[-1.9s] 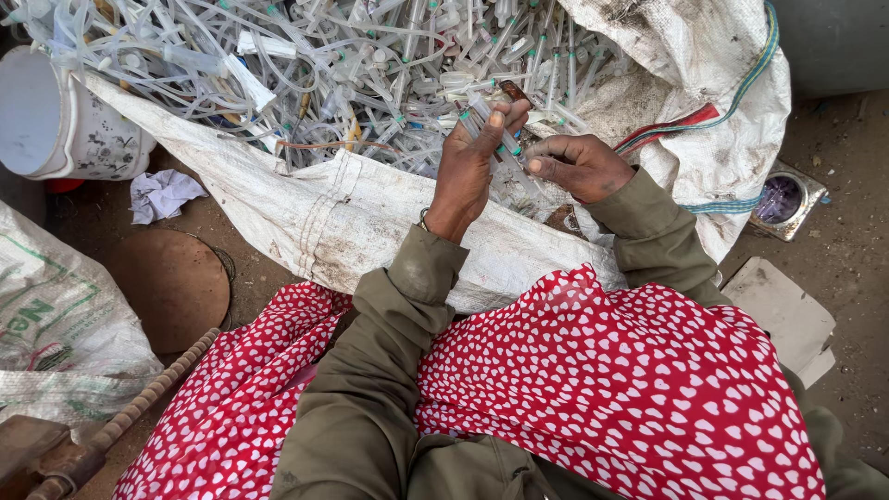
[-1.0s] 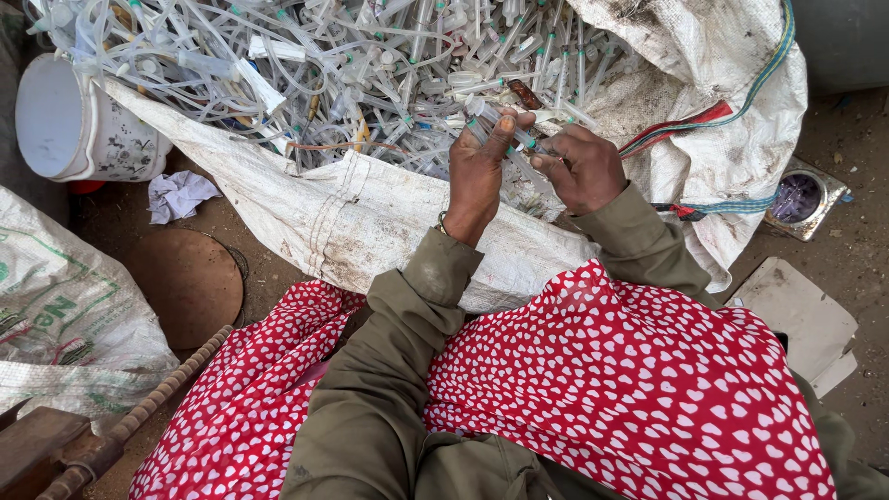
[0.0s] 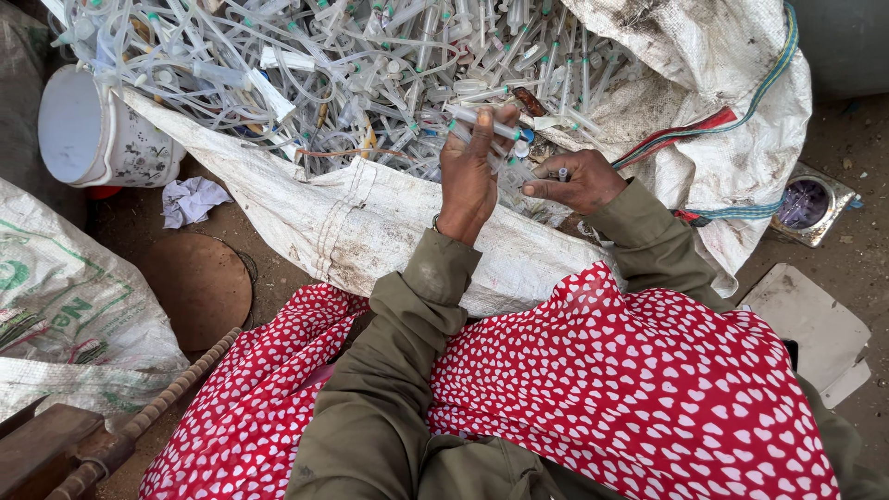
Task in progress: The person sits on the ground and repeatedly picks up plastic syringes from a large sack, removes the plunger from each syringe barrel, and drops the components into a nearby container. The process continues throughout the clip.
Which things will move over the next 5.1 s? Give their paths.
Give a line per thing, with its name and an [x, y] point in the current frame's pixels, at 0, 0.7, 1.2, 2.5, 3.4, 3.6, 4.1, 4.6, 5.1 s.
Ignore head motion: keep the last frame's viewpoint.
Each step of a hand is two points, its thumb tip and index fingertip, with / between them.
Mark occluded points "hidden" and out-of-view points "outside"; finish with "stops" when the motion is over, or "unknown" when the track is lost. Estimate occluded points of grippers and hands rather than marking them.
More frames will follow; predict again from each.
bunch of clear syringes: [482, 128] [457, 142] [514, 149] hidden hidden hidden hidden hidden hidden
clear syringe with green gasket: hidden [537, 148] [561, 140] hidden hidden hidden hidden hidden hidden
capped needle with purple hub: hidden hidden hidden hidden [544, 155] [585, 155] [791, 246] outside [566, 174]
left hand: [483, 117]/[494, 106] [451, 111]/[465, 126] [533, 156]/[543, 170] outside [536, 164]/[536, 167] [533, 168]/[538, 169] [555, 175]/[551, 173] [826, 192]/[801, 171] [570, 187]/[566, 148]
right hand: [529, 192]/[532, 186] [532, 176]/[521, 180] [591, 120]/[569, 116] [611, 134]/[589, 142] [558, 143]/[546, 149] [608, 107]/[599, 125] outside outside [615, 154]/[570, 145]

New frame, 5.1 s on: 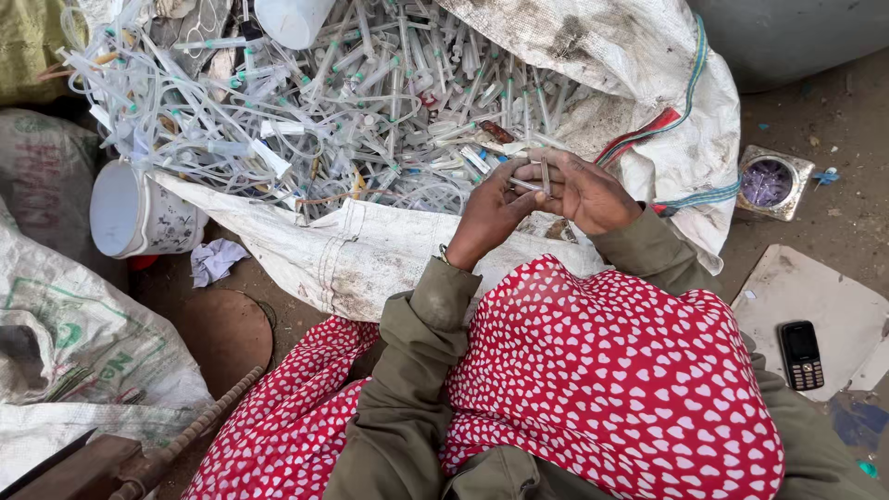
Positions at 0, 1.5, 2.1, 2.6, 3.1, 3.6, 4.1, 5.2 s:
clear syringe with green gasket: hidden hidden hidden hidden [552, 159] [495, 178] [525, 194] [498, 204]
capped needle with purple hub: [529, 185] [458, 172] [447, 179] [430, 181] hidden hidden hidden hidden
left hand: [535, 196]/[526, 162] [442, 156]/[449, 150] [427, 154]/[441, 150] [407, 153]/[427, 155] [492, 178]/[497, 172] [500, 181]/[501, 174] [534, 212]/[538, 212] [509, 191]/[523, 202]
right hand: [565, 160]/[529, 159] [523, 221]/[519, 232] [803, 192]/[812, 195] [545, 129]/[552, 131] [560, 192]/[560, 183] [514, 214]/[524, 182] [529, 172]/[511, 166] unknown

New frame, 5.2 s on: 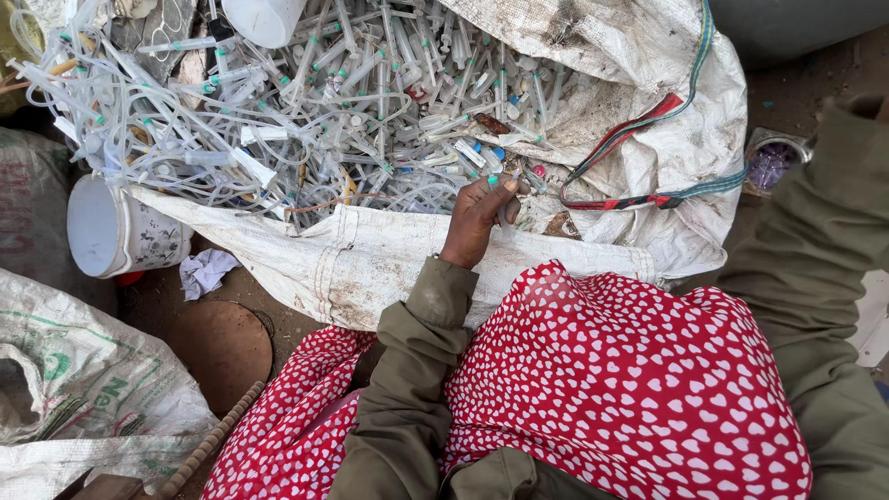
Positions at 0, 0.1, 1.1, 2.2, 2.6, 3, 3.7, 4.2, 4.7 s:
clear syringe with green gasket: [497, 199] [498, 199] [469, 194] [467, 187] [488, 197] [496, 206] [440, 190] [455, 199] [456, 199]
clear syringe with green gasket: hidden hidden hidden [475, 192] [498, 204] [509, 207] [454, 196] [469, 209] [464, 190]
left hand: [508, 184]/[523, 194] [513, 184]/[529, 193] [459, 156]/[480, 163] [492, 172]/[490, 174] [519, 195]/[517, 205] [526, 199]/[527, 211] [451, 166]/[466, 175] [469, 170]/[483, 175] [492, 192]/[497, 193]

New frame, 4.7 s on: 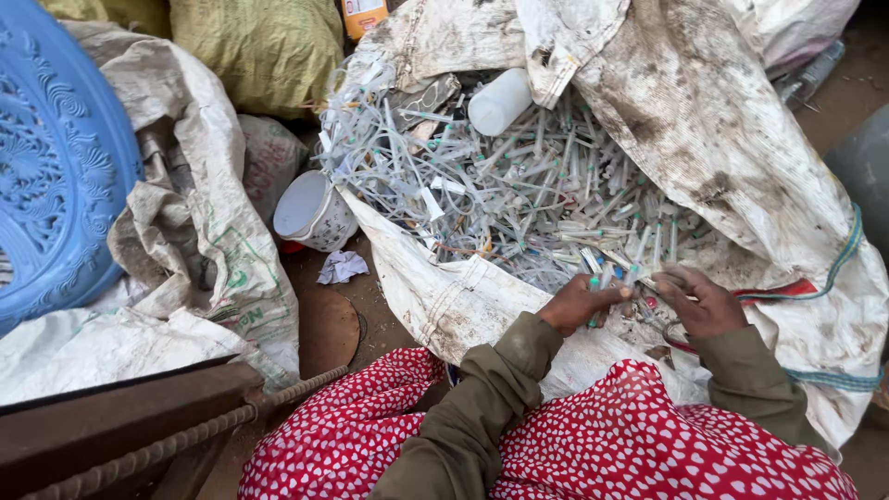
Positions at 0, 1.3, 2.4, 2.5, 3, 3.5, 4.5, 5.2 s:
clear syringe with green gasket: hidden hidden hidden hidden hidden [668, 252] [634, 294] [630, 295]
left hand: [631, 296]/[633, 301] [831, 201]/[832, 183] [538, 208]/[556, 212] [534, 206]/[550, 210] [582, 236]/[591, 235] [595, 258]/[597, 258] [644, 312]/[643, 317] [640, 312]/[630, 303]
right hand: [655, 295]/[649, 282] [694, 307]/[688, 299] [856, 380]/[854, 377] outside [730, 274]/[736, 268] [657, 268]/[661, 269] [679, 263]/[676, 262] [638, 274]/[639, 272]

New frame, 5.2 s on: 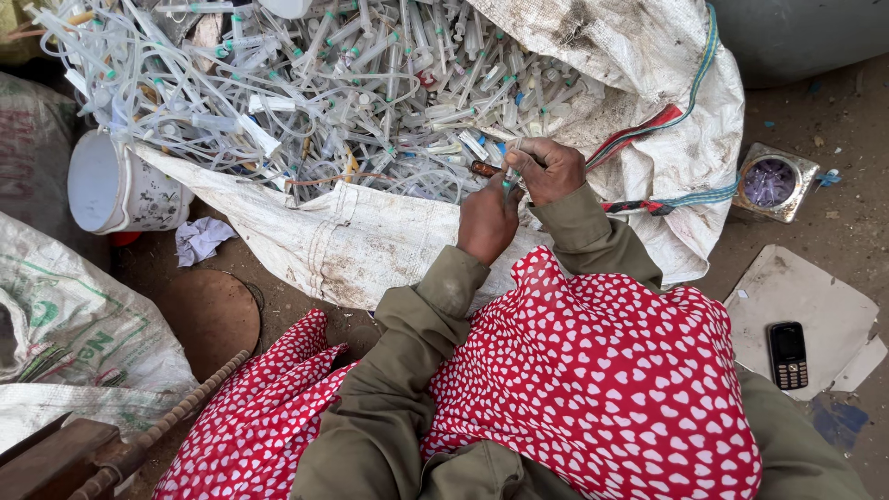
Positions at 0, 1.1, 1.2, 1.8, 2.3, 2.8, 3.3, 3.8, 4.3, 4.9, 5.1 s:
right hand: [510, 155]/[511, 151] [577, 148]/[560, 139] [586, 148]/[569, 135] [567, 161]/[558, 157] [775, 86]/[766, 87] [552, 193]/[548, 182] [826, 161]/[823, 152] [561, 170]/[545, 144] [671, 120]/[677, 100] [806, 175]/[817, 169] [768, 156]/[776, 152]

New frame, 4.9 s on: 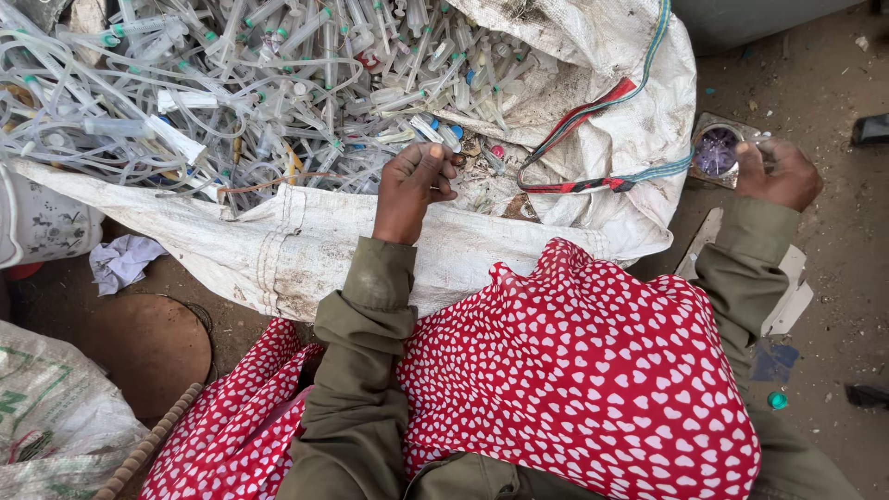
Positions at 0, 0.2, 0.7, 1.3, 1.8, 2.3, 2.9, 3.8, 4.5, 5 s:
slim syringe with green gasket: hidden hidden hidden hidden hidden hidden hidden [459, 151] [514, 162] [796, 130]
small clear capped needle: hidden hidden hidden hidden [473, 164] [709, 131] [496, 151] hidden hidden hidden
left hand: [440, 153]/[454, 161] [419, 145]/[435, 152] [420, 156]/[435, 161] [431, 162]/[443, 164] [463, 172]/[460, 178] [427, 163]/[434, 172] [398, 159]/[406, 156] [418, 155]/[431, 152] [478, 168]/[497, 154] [471, 168]/[485, 153]
right hand: [739, 152]/[748, 145] [706, 137]/[712, 132] [513, 126]/[504, 108] [496, 131]/[495, 116] [480, 174]/[482, 161] [714, 141]/[727, 127] [514, 106]/[487, 110] [472, 150]/[472, 145] [496, 189]/[488, 179] [725, 137]/[714, 140]

